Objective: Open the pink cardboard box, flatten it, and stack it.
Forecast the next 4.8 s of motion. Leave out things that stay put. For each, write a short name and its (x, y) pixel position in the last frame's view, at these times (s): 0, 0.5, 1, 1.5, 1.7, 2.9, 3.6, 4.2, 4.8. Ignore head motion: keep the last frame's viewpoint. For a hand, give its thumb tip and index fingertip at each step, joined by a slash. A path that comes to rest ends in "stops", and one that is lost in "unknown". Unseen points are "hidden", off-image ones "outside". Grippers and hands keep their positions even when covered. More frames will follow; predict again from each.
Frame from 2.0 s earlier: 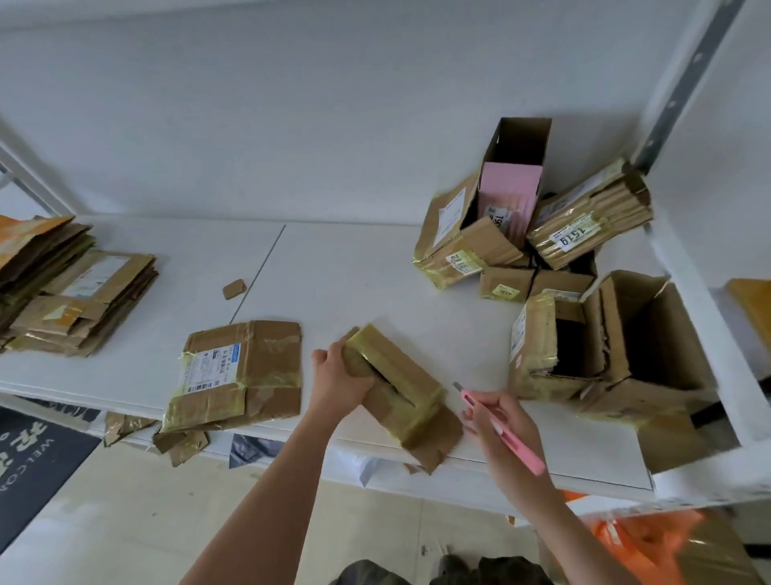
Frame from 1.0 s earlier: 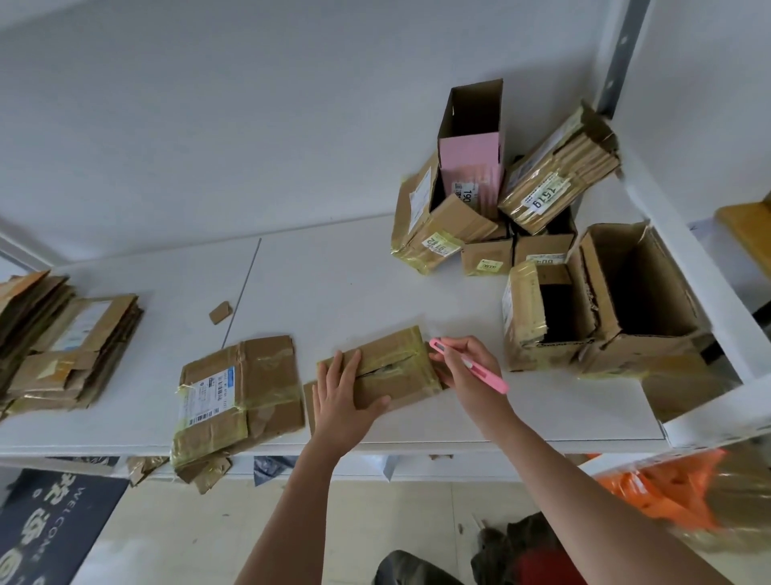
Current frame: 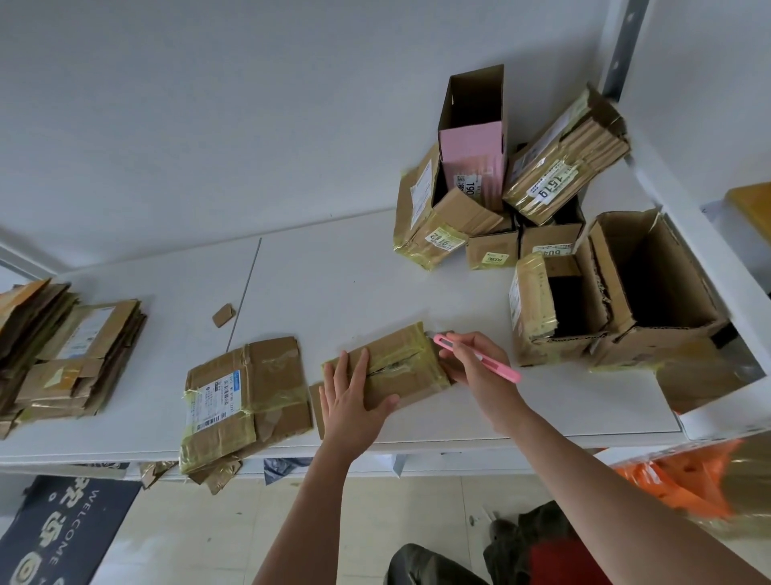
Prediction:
small taped cardboard box: (383, 372) (385, 371) (387, 372) (394, 378) (400, 376) (384, 365) (386, 365) (387, 367) (391, 376)
pink utility knife: (478, 357) (489, 370) (508, 397) (549, 402) (534, 405) (483, 360) (491, 368) (509, 398) (517, 431)
left hand: (396, 390)/(361, 345) (395, 390)/(360, 346) (396, 390)/(360, 345) (407, 364)/(344, 352) (395, 357)/(353, 336) (399, 385)/(349, 341) (398, 383)/(348, 340) (398, 385)/(349, 340) (386, 395)/(350, 339)
right hand: (451, 345)/(445, 346) (460, 359)/(453, 363) (468, 381)/(465, 385) (486, 372)/(480, 374) (474, 379)/(469, 377) (450, 345)/(447, 346) (462, 357)/(457, 362) (469, 379)/(464, 384) (470, 375)/(464, 371)

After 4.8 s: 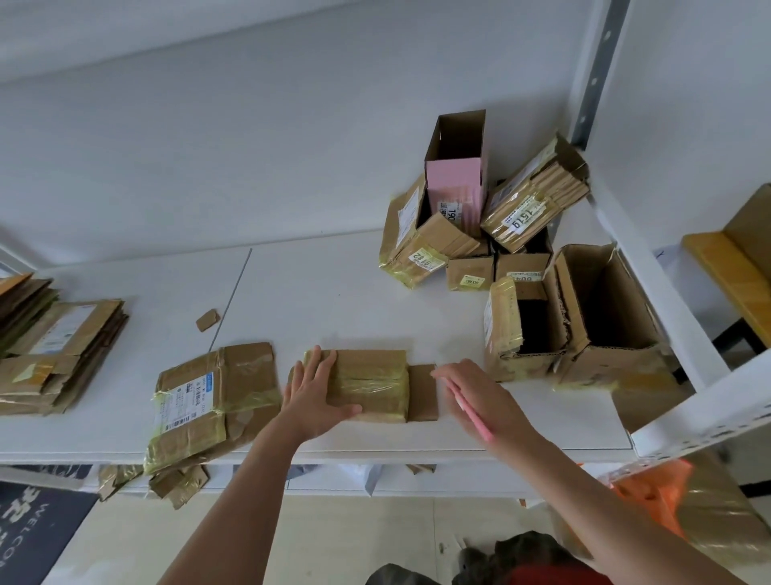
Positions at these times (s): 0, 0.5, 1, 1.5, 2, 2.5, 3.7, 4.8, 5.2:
small taped cardboard box: (367, 385) (352, 386) (352, 382) (353, 371) (357, 369) (365, 368) (378, 374) (373, 378) (356, 395)
pink utility knife: (467, 410) (443, 435) stops
left hand: (361, 403)/(331, 347) (357, 410)/(275, 397) (351, 382)/(295, 346) (346, 383)/(319, 337) (343, 381)/(318, 333) (349, 383)/(333, 332) (338, 394)/(329, 340) (354, 386)/(337, 327) (334, 368)/(312, 345)
right hand: (441, 384)/(436, 381) (405, 357)/(385, 333) (370, 385)/(380, 341) (358, 379)/(375, 319) (375, 378)/(370, 324) (366, 364)/(377, 298) (414, 340)/(393, 306) (394, 345)/(378, 307) (376, 370)/(396, 305)

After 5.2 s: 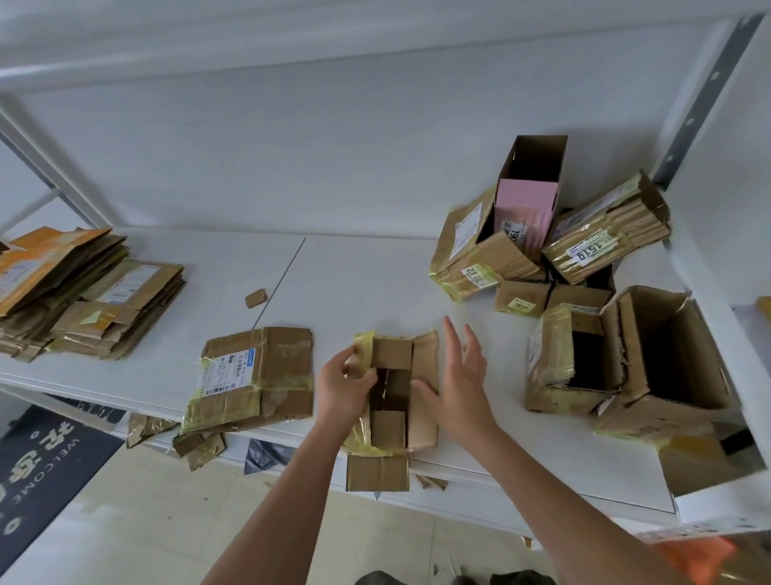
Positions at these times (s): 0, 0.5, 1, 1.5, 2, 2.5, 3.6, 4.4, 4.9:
small taped cardboard box: (392, 398) (387, 386) (381, 387) (364, 378) (389, 387) (388, 384) (384, 386) (374, 383) (267, 371)
left hand: (374, 367)/(355, 341) (393, 390)/(341, 352) (391, 406)/(344, 356) (347, 395)/(317, 378) (371, 387)/(331, 356) (370, 384)/(341, 362) (333, 413)/(335, 385) (320, 396)/(319, 387) (219, 401)/(219, 400)
right hand: (414, 377)/(446, 317) (417, 384)/(411, 379) (407, 403)/(407, 394) (423, 366)/(409, 365) (428, 357)/(439, 329) (407, 383)/(441, 355) (401, 380)/(402, 353) (391, 370)/(407, 332) (296, 370)/(326, 323)

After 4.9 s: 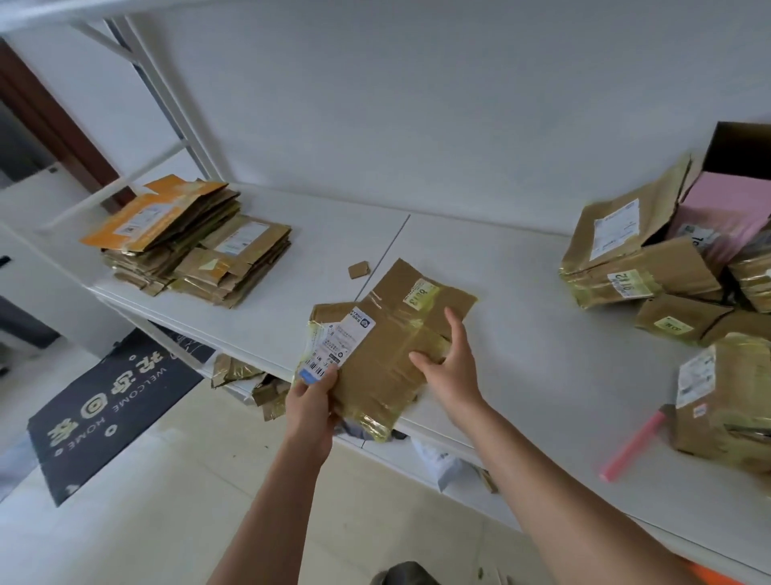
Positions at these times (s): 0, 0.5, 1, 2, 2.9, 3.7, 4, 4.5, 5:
small taped cardboard box: (383, 347) (353, 350) (354, 353) (252, 270) (214, 271) (207, 285) (214, 258) (240, 263) (242, 258)
flattened cardboard box with label: (326, 318) (326, 318) (326, 318) (301, 242) (244, 261) (226, 292) (214, 284) hidden hidden
left hand: (335, 369)/(333, 367) (315, 376)/(309, 347) (332, 365)/(313, 343) (207, 302)/(199, 290) (172, 264)/(170, 259) (185, 258)/(188, 259) (181, 234)/(178, 229) (209, 268)/(215, 244) (209, 259)/(210, 242)
right hand: (413, 352)/(447, 308) (369, 340)/(377, 312) (370, 353)/(396, 328) (266, 281)/(290, 244) (245, 277)/(247, 259) (235, 228)/(251, 218) (201, 253)/(241, 227) (239, 263)/(265, 248) (241, 254)/(268, 245)

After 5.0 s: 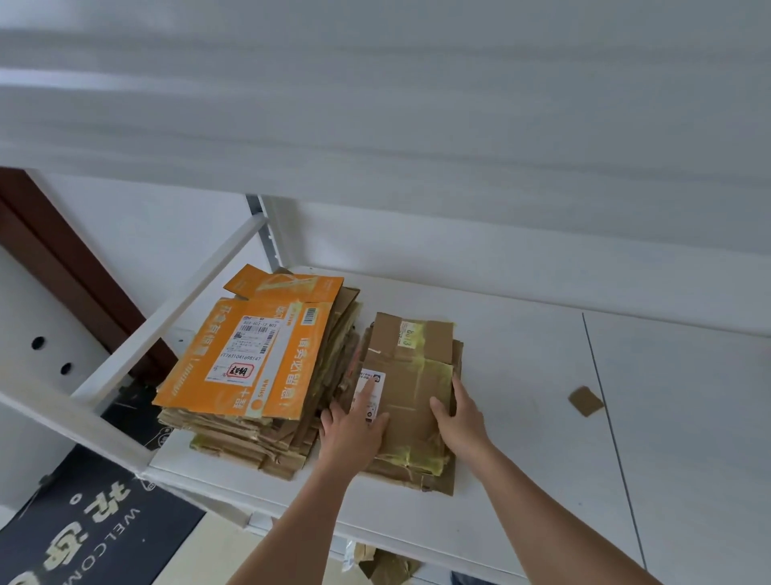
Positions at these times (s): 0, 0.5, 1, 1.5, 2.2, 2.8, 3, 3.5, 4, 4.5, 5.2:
small taped cardboard box: (406, 392) (405, 406) (403, 404) (516, 431) stops
left hand: (384, 408)/(366, 375) (366, 423)/(375, 384) (364, 436)/(366, 387) (517, 425)/(520, 376) outside outside outside outside outside outside outside
right hand: (432, 395)/(453, 373) (437, 407)/(458, 374) (413, 415)/(430, 382) (593, 450)/(599, 409) outside outside outside outside outside outside outside

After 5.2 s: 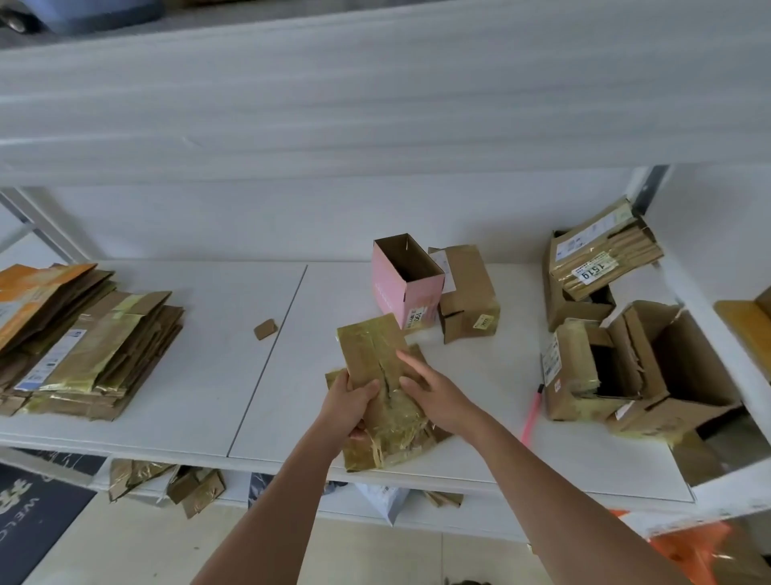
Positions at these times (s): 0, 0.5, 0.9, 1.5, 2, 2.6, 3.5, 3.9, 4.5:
pink utility knife: (531, 417) (540, 401) (470, 370) (402, 337) (398, 348) (401, 358) (430, 415) (475, 430) (473, 412)
left hand: (377, 379)/(370, 375) (376, 380)/(368, 375) (376, 379)/(369, 376) (374, 377)/(369, 374) (368, 371)/(367, 369) (362, 369)/(365, 368) (362, 369)/(368, 380) (362, 372)/(329, 351) (374, 380)/(334, 332)
right hand: (399, 375)/(394, 348) (522, 432)/(521, 410) (478, 378)/(461, 358) (387, 327)/(380, 324) (385, 341)/(379, 329) (386, 351)/(379, 342) (407, 413)/(401, 416) (445, 420)/(439, 425) (461, 385)/(457, 384)

